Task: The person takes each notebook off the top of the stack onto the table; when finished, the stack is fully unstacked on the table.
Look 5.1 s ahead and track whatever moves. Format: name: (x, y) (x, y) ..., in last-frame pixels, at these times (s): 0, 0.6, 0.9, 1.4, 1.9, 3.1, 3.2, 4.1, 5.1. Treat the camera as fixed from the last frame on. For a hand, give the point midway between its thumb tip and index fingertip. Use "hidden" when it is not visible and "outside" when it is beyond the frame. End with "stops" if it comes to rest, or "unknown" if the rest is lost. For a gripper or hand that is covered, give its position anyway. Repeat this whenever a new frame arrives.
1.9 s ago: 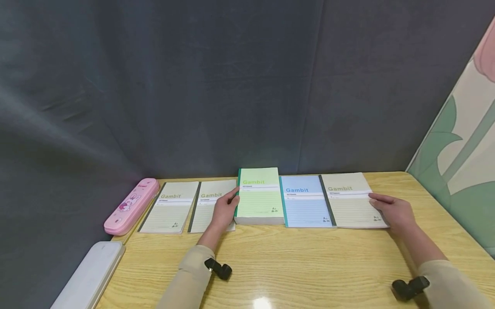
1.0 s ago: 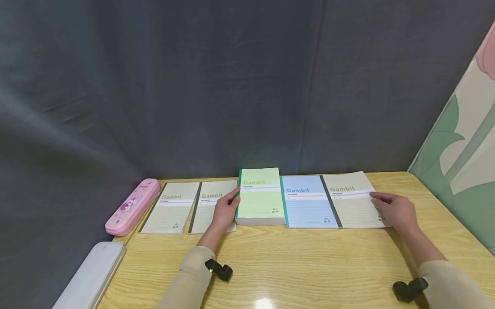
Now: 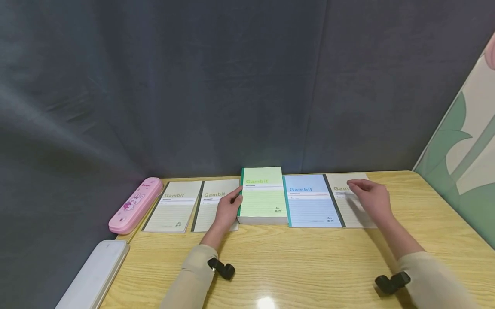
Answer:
green Gambit notebook: (263, 191) (263, 191) (263, 191) (263, 191) (263, 191) (274, 193) (275, 193) (309, 192) (353, 195)
right hand: (355, 183) (320, 183) (307, 185) (290, 186) (284, 188) (295, 188) (296, 188) (331, 187) (377, 191)

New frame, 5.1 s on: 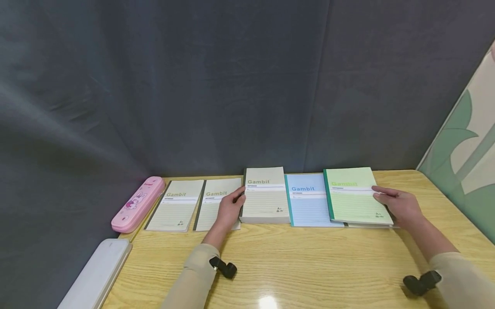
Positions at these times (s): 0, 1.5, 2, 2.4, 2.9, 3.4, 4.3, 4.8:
green Gambit notebook: (356, 195) hidden hidden (412, 198) stops

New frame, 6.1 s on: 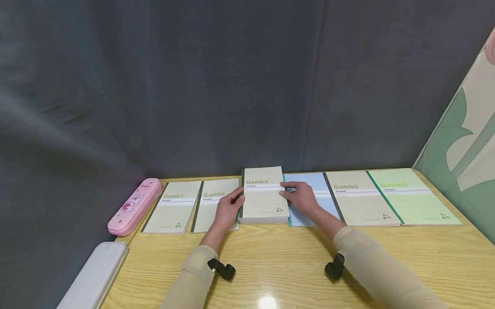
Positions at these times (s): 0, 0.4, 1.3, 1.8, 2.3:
beige Gambit notebook: (264, 191) (268, 192) (280, 193) (294, 196) (314, 197)
right hand: (286, 188) (289, 188) (301, 191) (315, 193) (335, 193)

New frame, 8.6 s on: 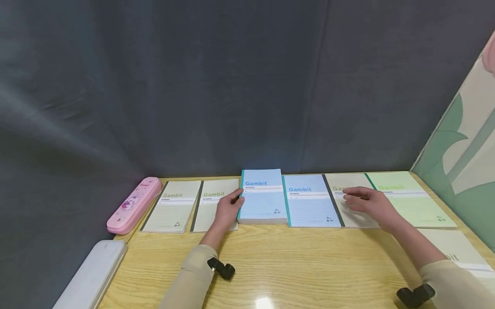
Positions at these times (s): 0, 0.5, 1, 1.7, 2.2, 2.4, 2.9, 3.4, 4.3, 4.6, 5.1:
blue Gambit notebook: (262, 194) (262, 194) (262, 194) (262, 193) (268, 194) (270, 194) (275, 194) (297, 198) (330, 216) (339, 225) (358, 241)
right hand: (350, 196) (313, 191) (293, 191) (285, 189) (289, 188) (290, 188) (297, 188) (318, 191) (351, 211) (361, 219) (379, 234)

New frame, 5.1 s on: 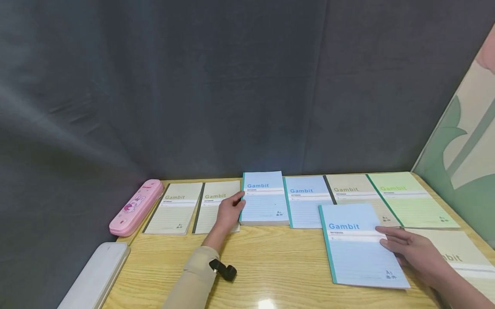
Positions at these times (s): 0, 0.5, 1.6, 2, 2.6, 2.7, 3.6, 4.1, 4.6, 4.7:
blue Gambit notebook: (360, 242) (376, 255) (397, 276) (395, 274) (395, 269) stops
right hand: (381, 234) (396, 244) (420, 269) (421, 271) (429, 255) (426, 246) (343, 219) (311, 208) (295, 198) (293, 196)

